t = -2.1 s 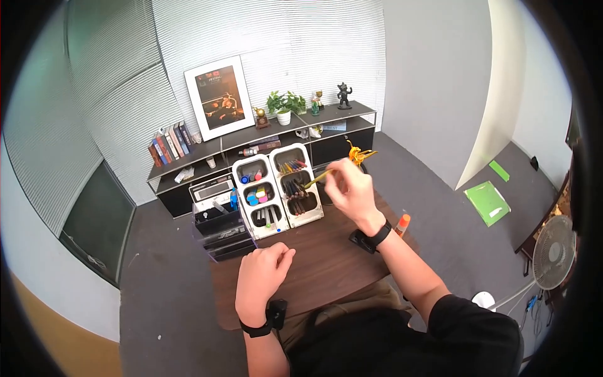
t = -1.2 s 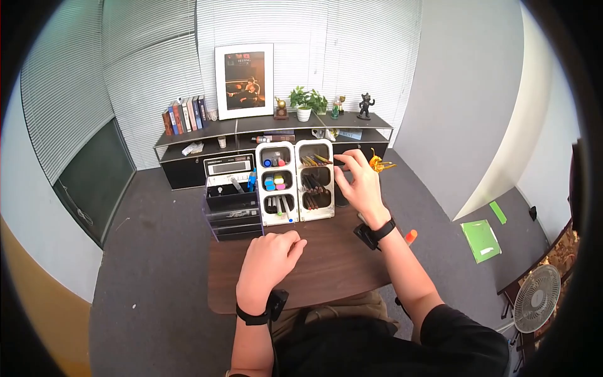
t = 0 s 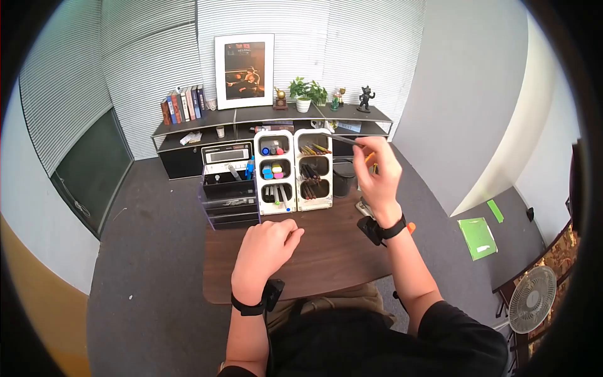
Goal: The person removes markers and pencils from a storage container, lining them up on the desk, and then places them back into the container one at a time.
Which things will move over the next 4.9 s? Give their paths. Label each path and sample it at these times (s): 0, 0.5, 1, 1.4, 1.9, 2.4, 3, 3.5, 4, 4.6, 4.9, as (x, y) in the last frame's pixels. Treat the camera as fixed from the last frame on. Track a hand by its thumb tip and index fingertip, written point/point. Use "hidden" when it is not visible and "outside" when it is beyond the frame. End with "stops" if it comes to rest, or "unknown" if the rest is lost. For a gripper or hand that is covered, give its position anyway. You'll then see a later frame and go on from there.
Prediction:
dark gray pencil: (344, 139) (320, 150) (318, 149) hidden hidden hidden hidden hidden hidden hidden hidden
orange pencil: hidden hidden hidden hidden (328, 171) (350, 145) (319, 150) stops
right hand: (356, 150)/(356, 143) (331, 158)/(329, 151) (330, 163)/(327, 154) (323, 182)/(325, 173) (337, 175)/(340, 169) (370, 153)/(374, 148) (326, 159)/(329, 152) (326, 185)/(326, 175) stops

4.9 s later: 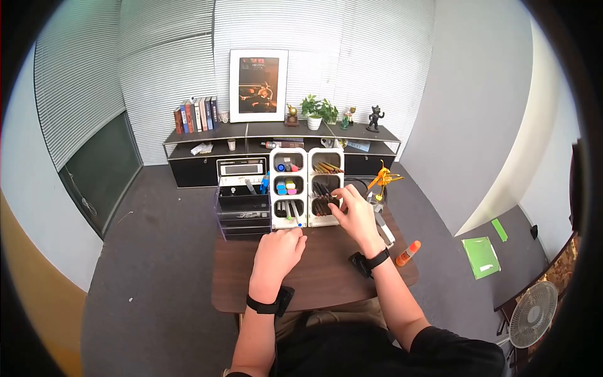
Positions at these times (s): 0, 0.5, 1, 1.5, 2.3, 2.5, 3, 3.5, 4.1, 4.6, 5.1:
black pencil: (327, 193) (353, 192) (336, 169) (325, 166) hidden hidden hidden hidden hidden hidden hidden
black pencil: hidden hidden hidden hidden (325, 190) (326, 188) (352, 188) (357, 159) (326, 165) hidden hidden
left hand: (305, 237)/(296, 241) (313, 228)/(305, 206) (290, 245)/(284, 260) (290, 240)/(282, 257) (292, 234)/(284, 252) (291, 233)/(286, 250) (290, 232)/(291, 246) (289, 231)/(290, 246) (286, 233)/(283, 251) (289, 233)/(290, 248) (278, 225)/(281, 241)
right hand: (333, 205)/(336, 196) (369, 193)/(372, 188) (351, 175)/(352, 167) (334, 177)/(335, 169) (331, 199)/(330, 192) (333, 196)/(332, 192) (366, 186)/(370, 183) (366, 161)/(371, 157) (331, 168)/(333, 165) (331, 177)/(331, 168) (338, 204)/(338, 193)

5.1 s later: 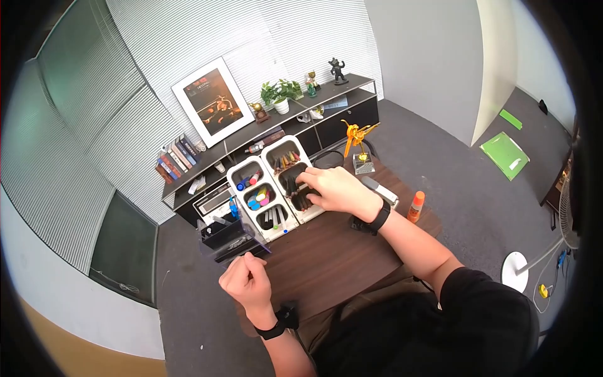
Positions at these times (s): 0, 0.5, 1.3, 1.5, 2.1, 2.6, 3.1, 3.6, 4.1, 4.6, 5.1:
black pencil: hidden (294, 181) (297, 155) (289, 158) (291, 158) hidden hidden hidden hidden hidden hidden
black pencil: hidden hidden hidden hidden hidden (292, 192) (289, 183) (274, 164) (276, 164) hidden hidden
left hand: (247, 253)/(259, 265) (248, 254)/(261, 266) (251, 254)/(262, 269) (252, 254)/(263, 270) (257, 252)/(267, 268) (250, 251)/(260, 266) (248, 253)/(250, 276) (251, 254)/(252, 278) (255, 253)/(256, 276) (261, 253)/(261, 275) (258, 253)/(266, 267)
right hand: (310, 194)/(304, 184) (300, 187)/(300, 181) (310, 161)/(307, 150) (302, 165)/(297, 155) (306, 168)/(301, 159) (301, 196)/(295, 188) (302, 179)/(299, 171) (286, 165)/(283, 159) (290, 172)/(282, 165) (293, 177)/(284, 164) (298, 191)/(291, 182)

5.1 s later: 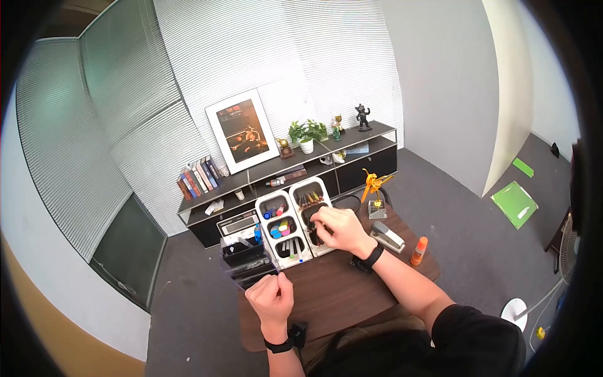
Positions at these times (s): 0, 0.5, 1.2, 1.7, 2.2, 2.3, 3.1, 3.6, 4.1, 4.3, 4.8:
black pencil: hidden (312, 223) (326, 193) (314, 195) hidden hidden hidden hidden hidden hidden hidden
black pencil: hidden hidden hidden hidden hidden (313, 227) (329, 195) (312, 200) (312, 199) hidden hidden
left hand: (278, 273)/(282, 287) (279, 273)/(283, 288) (281, 274)/(287, 287) (285, 273)/(280, 293) (283, 273)/(289, 285) (283, 273)/(290, 285) (288, 274)/(288, 291) stops
right hand: (318, 226)/(314, 218) (317, 229)/(319, 222) (336, 196)/(335, 188) (326, 201)/(322, 191) (316, 233)/(314, 224) (315, 233)/(314, 226) (342, 201)/(343, 192) (320, 207)/(318, 197) (317, 215)/(315, 200) (314, 219)/(315, 196) (321, 222)/(320, 215)

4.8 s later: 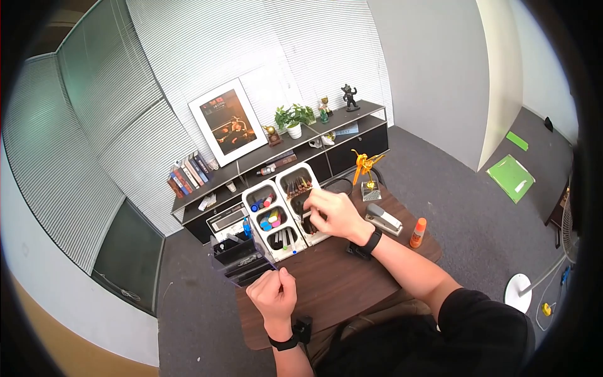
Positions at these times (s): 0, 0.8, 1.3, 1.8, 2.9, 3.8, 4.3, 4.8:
black pencil: (306, 214) (297, 209) (289, 189) (295, 188) hidden hidden hidden hidden
brown pencil: hidden hidden hidden hidden hidden (318, 220) (313, 210) (313, 203)
right hand: (311, 211)/(309, 203) (299, 212)/(299, 203) (298, 191)/(296, 186) (306, 197)/(298, 188) (316, 216)/(315, 212) (321, 220)/(322, 215) (323, 210)/(324, 206) (323, 209)/(322, 203)

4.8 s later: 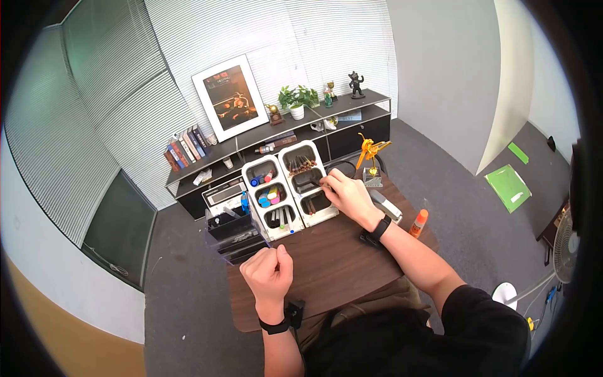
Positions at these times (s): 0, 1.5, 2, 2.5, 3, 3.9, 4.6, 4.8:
brown pencil: hidden (307, 208) (307, 208) (307, 208) (307, 208) (310, 207) (322, 182) (315, 182)
right hand: (325, 190)/(325, 183) (323, 191)/(325, 185) (321, 193)/(321, 187) (319, 198)/(310, 185) (323, 193)/(319, 182) (316, 222)/(313, 212) (332, 183)/(332, 178) (326, 185)/(325, 180)

